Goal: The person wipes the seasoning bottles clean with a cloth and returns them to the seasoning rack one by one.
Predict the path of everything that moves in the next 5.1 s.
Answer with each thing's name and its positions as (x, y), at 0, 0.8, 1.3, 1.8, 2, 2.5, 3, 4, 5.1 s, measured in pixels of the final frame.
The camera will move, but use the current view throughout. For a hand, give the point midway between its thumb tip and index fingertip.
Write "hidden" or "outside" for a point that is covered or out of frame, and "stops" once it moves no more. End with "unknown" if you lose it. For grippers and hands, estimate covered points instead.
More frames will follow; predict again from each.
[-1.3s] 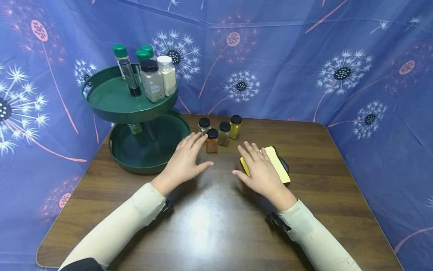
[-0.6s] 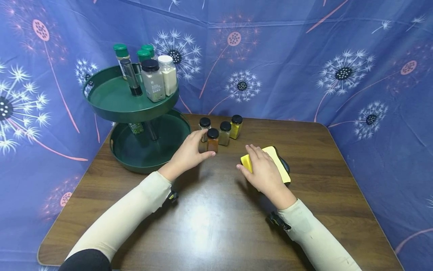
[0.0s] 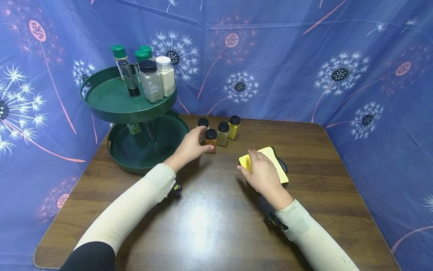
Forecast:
orange spice jar with black lid: (211, 140) (211, 141) (211, 142) (211, 141) (211, 141) (211, 154) (214, 170) (214, 182) (213, 183)
left hand: (212, 137) (214, 139) (215, 144) (215, 143) (215, 144) (216, 157) (218, 172) (218, 185) (218, 184)
right hand: (248, 159) (252, 163) (253, 164) (254, 165) (254, 165) (252, 169) (251, 167) (253, 171) (261, 166)

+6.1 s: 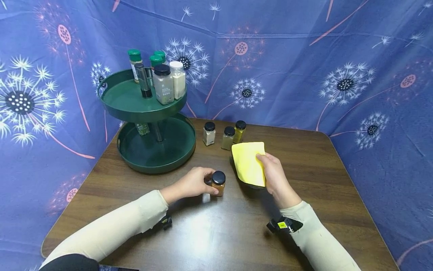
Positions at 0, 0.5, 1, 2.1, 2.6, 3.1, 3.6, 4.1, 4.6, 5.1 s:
orange spice jar with black lid: (218, 183) (218, 184) hidden hidden (216, 190) hidden hidden hidden hidden (214, 175)
yellow cleaning cloth: (249, 164) (228, 174) (218, 170) (213, 172) (222, 179) (212, 170) (221, 179) (213, 172) (220, 178) (226, 176)
right hand: (259, 157) (229, 171) (219, 176) (218, 183) (229, 180) (217, 180) (233, 185) (219, 183) (233, 185) (229, 171)

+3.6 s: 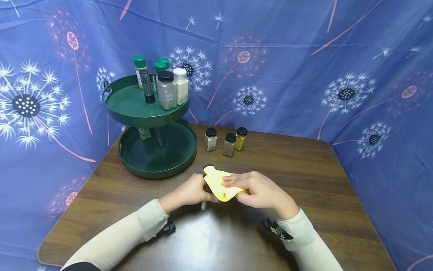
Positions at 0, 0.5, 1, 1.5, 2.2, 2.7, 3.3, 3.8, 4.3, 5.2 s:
yellow cleaning cloth: (222, 184) (214, 178) (221, 184) (227, 182) (227, 184) (228, 180) (230, 177) (227, 182) (227, 183) (231, 176)
left hand: (221, 197) (223, 194) (221, 196) (219, 188) (217, 188) (217, 187) (217, 187) (217, 187) (217, 187) (216, 182)
right hand: (234, 191) (220, 189) (234, 191) (231, 177) (231, 179) (234, 173) (238, 170) (233, 175) (232, 176) (240, 169)

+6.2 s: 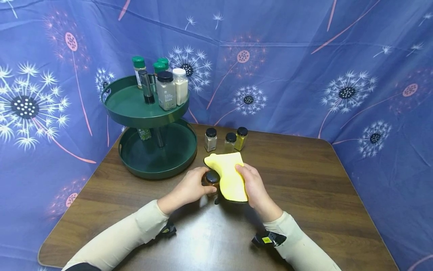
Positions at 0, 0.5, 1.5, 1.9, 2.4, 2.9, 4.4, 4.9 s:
yellow cleaning cloth: (229, 176) (225, 184) (228, 179) (226, 184) (230, 178) (228, 182) (232, 173) (229, 176)
right hand: (236, 170) (230, 178) (234, 172) (231, 177) (236, 171) (233, 175) (243, 166) (236, 169)

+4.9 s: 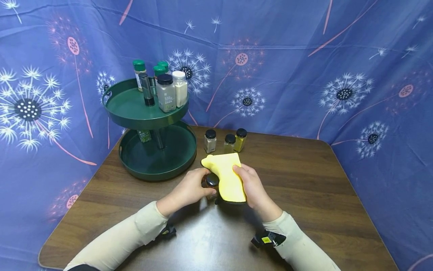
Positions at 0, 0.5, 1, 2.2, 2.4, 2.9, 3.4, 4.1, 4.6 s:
right hand: (235, 170) (230, 177) (231, 177) (236, 172) (239, 169) (244, 165) (244, 165) (234, 173) (236, 171)

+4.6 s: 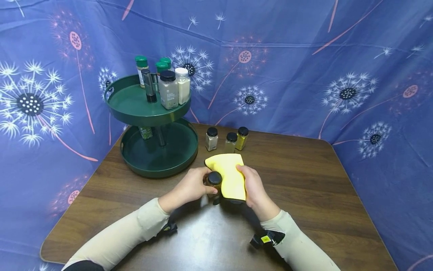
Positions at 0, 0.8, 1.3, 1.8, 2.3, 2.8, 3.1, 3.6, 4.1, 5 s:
orange spice jar with black lid: (214, 183) (214, 183) (214, 182) (214, 183) (215, 183) (216, 163) (221, 165) (226, 161) (222, 160) (222, 158)
left hand: (219, 187) (220, 188) (219, 186) (219, 188) (220, 184) (221, 166) (227, 169) (230, 164) (228, 162) (227, 159)
right hand: (237, 170) (239, 169) (231, 177) (238, 170) (241, 166) (238, 165) (239, 165) (239, 165) (246, 162) (251, 160)

